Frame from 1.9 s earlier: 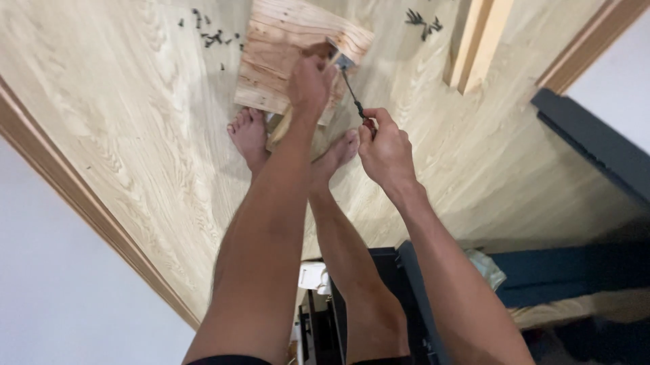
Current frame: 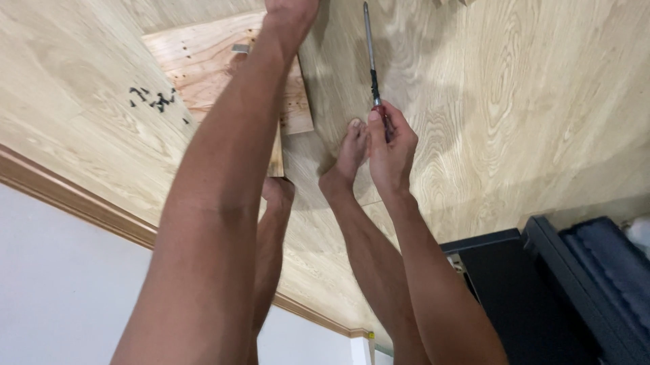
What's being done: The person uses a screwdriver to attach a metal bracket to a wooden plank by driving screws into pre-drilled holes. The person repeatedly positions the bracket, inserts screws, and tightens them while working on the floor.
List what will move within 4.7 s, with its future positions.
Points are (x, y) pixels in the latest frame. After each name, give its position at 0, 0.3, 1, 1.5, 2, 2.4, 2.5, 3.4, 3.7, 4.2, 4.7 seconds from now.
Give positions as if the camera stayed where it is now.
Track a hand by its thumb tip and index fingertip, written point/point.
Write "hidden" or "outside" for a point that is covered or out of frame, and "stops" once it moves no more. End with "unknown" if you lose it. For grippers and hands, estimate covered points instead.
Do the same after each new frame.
long-shaft screwdriver: (375, 86) (375, 91) (297, 156) (298, 160) (299, 162) (268, 157) (262, 155) (254, 148) (243, 143) (250, 121) (247, 117)
wooden plank with metal brackets: (274, 127) (274, 127) (274, 127) (274, 127) (274, 127) (265, 91) (266, 91) (266, 98) (271, 97) (257, 113) (257, 113)
small black screw: hidden hidden (259, 108) (258, 115) (264, 114) (275, 69) (275, 64) (274, 65) (281, 64) hidden hidden
right hand: (374, 112)/(371, 102) (376, 125)/(377, 111) (321, 186)/(322, 160) (327, 187)/(319, 163) (326, 189)/(318, 166) (277, 189)/(283, 159) (269, 185)/(277, 158) (262, 180)/(274, 167) (252, 164)/(261, 166) (262, 134)/(267, 127) (254, 124)/(272, 131)

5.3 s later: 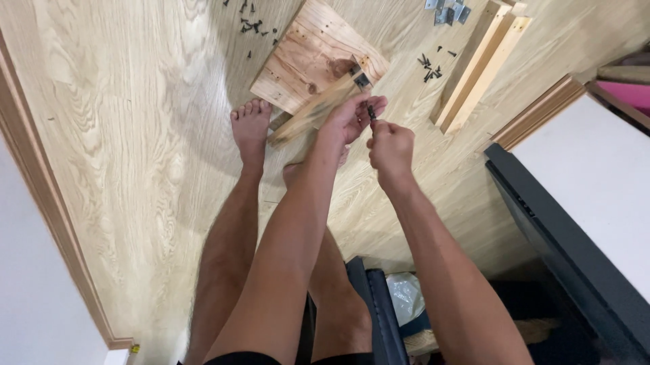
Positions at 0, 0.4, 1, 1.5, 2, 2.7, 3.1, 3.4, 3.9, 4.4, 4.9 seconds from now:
long-shaft screwdriver: (371, 112) (367, 111) (365, 122) (370, 113) (355, 117) (359, 119) (354, 118) (354, 118) (351, 119) (351, 118) (349, 126)
left hand: (367, 93)/(372, 96) (367, 96)/(374, 98) (368, 93)/(369, 94) (362, 94)/(368, 97) (354, 101)/(359, 104) (353, 103)/(351, 105) (351, 101)/(349, 107) (343, 98)/(345, 103) (342, 102)/(344, 104) (337, 104)/(335, 104) (340, 100)/(340, 106)
right hand: (377, 123)/(376, 125) (369, 142)/(373, 128) (359, 134)/(363, 126) (384, 113)/(382, 110) (339, 145)/(351, 130) (351, 131)/(350, 124) (343, 131)/(348, 124) (359, 128)/(353, 123) (347, 131)/(345, 127) (325, 146)/(346, 121) (348, 126)/(345, 113)

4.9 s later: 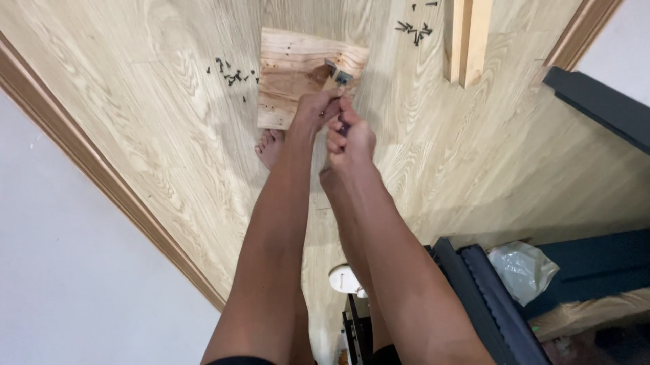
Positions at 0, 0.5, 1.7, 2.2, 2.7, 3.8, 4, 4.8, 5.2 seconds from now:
wooden plank with metal brackets: (330, 99) (330, 99) (330, 99) (330, 99) (330, 99) (334, 114) (333, 111) (338, 105) (338, 105)
left hand: (338, 90)/(341, 94) (339, 89)/(340, 93) (339, 93)/(342, 98) (333, 93)/(335, 102) (340, 90)/(342, 100) (337, 119)/(334, 120) (332, 112)/(331, 112) (325, 110)/(331, 121) (327, 107)/(333, 117)
right hand: (339, 115)/(332, 103) (329, 122)/(328, 115) (337, 124)/(332, 111) (327, 127)/(339, 108) (343, 109)/(338, 106) (339, 132)/(344, 121) (339, 131)/(344, 120) (333, 144)/(338, 125) (338, 129)/(343, 122)

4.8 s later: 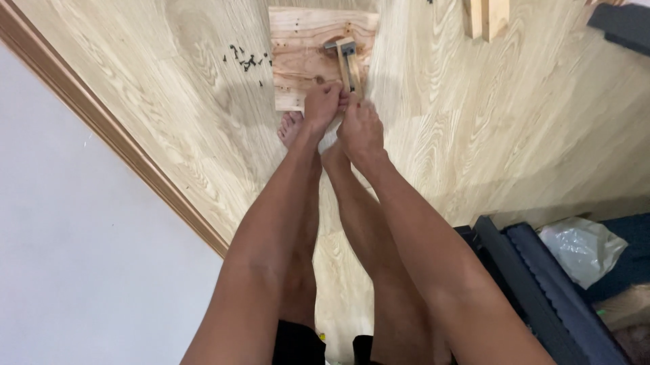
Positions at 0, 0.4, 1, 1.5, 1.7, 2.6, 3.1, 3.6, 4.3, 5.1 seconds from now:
long-shaft screwdriver: (352, 88) (345, 96) (349, 91) (352, 101) (355, 99) (349, 92) (350, 97) (348, 87) (350, 91) (351, 121)
left hand: (339, 86)/(347, 97) (342, 83)/(349, 93) (350, 85)/(356, 91) (346, 91)/(340, 99) (348, 90)/(340, 97) (351, 87)/(358, 92) (353, 86)/(356, 94) (352, 78)/(363, 80) (354, 85)/(357, 91) (334, 117)/(340, 125)
right hand: (348, 120)/(353, 100) (349, 103)/(355, 95) (336, 125)/(352, 94) (357, 109)/(347, 108) (338, 113)/(362, 99) (351, 102)/(354, 100) (354, 101)/(351, 100) (343, 97)/(346, 90) (351, 95)/(345, 87) (358, 130)/(349, 141)

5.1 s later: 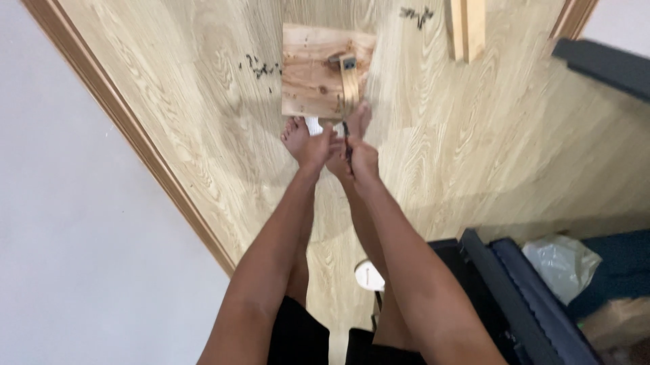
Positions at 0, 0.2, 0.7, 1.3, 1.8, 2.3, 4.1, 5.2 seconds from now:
long-shaft screwdriver: (345, 130) (330, 125) (297, 159) (301, 134) (304, 144) (330, 146) (301, 122) (317, 129)
wooden plank with metal brackets: (350, 89) (350, 89) (344, 96) (351, 87) (350, 55) (434, 31) (253, 3) hidden
plain wooden plank with drilled holes: (475, 28) (475, 28) (475, 28) (475, 28) (475, 28) (475, 28) (475, 28) (402, 7)
left hand: (330, 126)/(336, 134) (336, 136)/(341, 150) (300, 156)/(311, 160) (306, 142)/(321, 148) (310, 149)/(323, 156) (335, 153)/(347, 161) (304, 128)/(319, 133) (322, 137)/(332, 139)
right hand: (351, 138)/(343, 148) (341, 142)/(335, 154) (340, 116)/(348, 116) (335, 93)/(358, 73) (339, 57)/(356, 49) (422, 38)/(444, 33) outside (428, 35)/(450, 31)

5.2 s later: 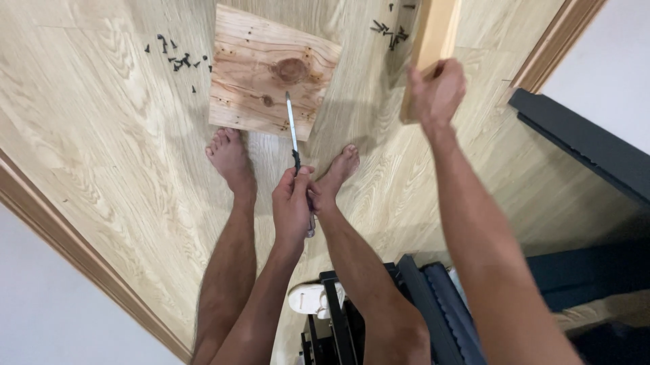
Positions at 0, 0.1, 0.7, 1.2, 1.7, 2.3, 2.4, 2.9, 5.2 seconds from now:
long-shaft screwdriver: (297, 159) (287, 160) (269, 162) (270, 163) (273, 163) (270, 160) (270, 160) (270, 161) (297, 156)
plain wooden plank with drilled holes: (434, 46) (419, 51) (333, 94) (324, 101) (326, 99) (312, 95) (311, 94) (306, 93) (277, 105)
left hand: (303, 171)/(313, 172) (297, 171)/(306, 172) (284, 172)/(290, 172) (285, 174)/(291, 174) (286, 172)/(292, 173) (284, 171)/(291, 171) (284, 171)/(291, 171) (284, 173)/(290, 171) (306, 168)/(314, 165)
right hand: (410, 69)/(430, 69) (391, 86)/(413, 85) (323, 137)/(345, 132) (315, 142)/(336, 135) (308, 144)/(312, 131) (295, 145)/(318, 127) (292, 145)/(315, 135) (289, 138)/(319, 139) (368, 18)/(371, 23)

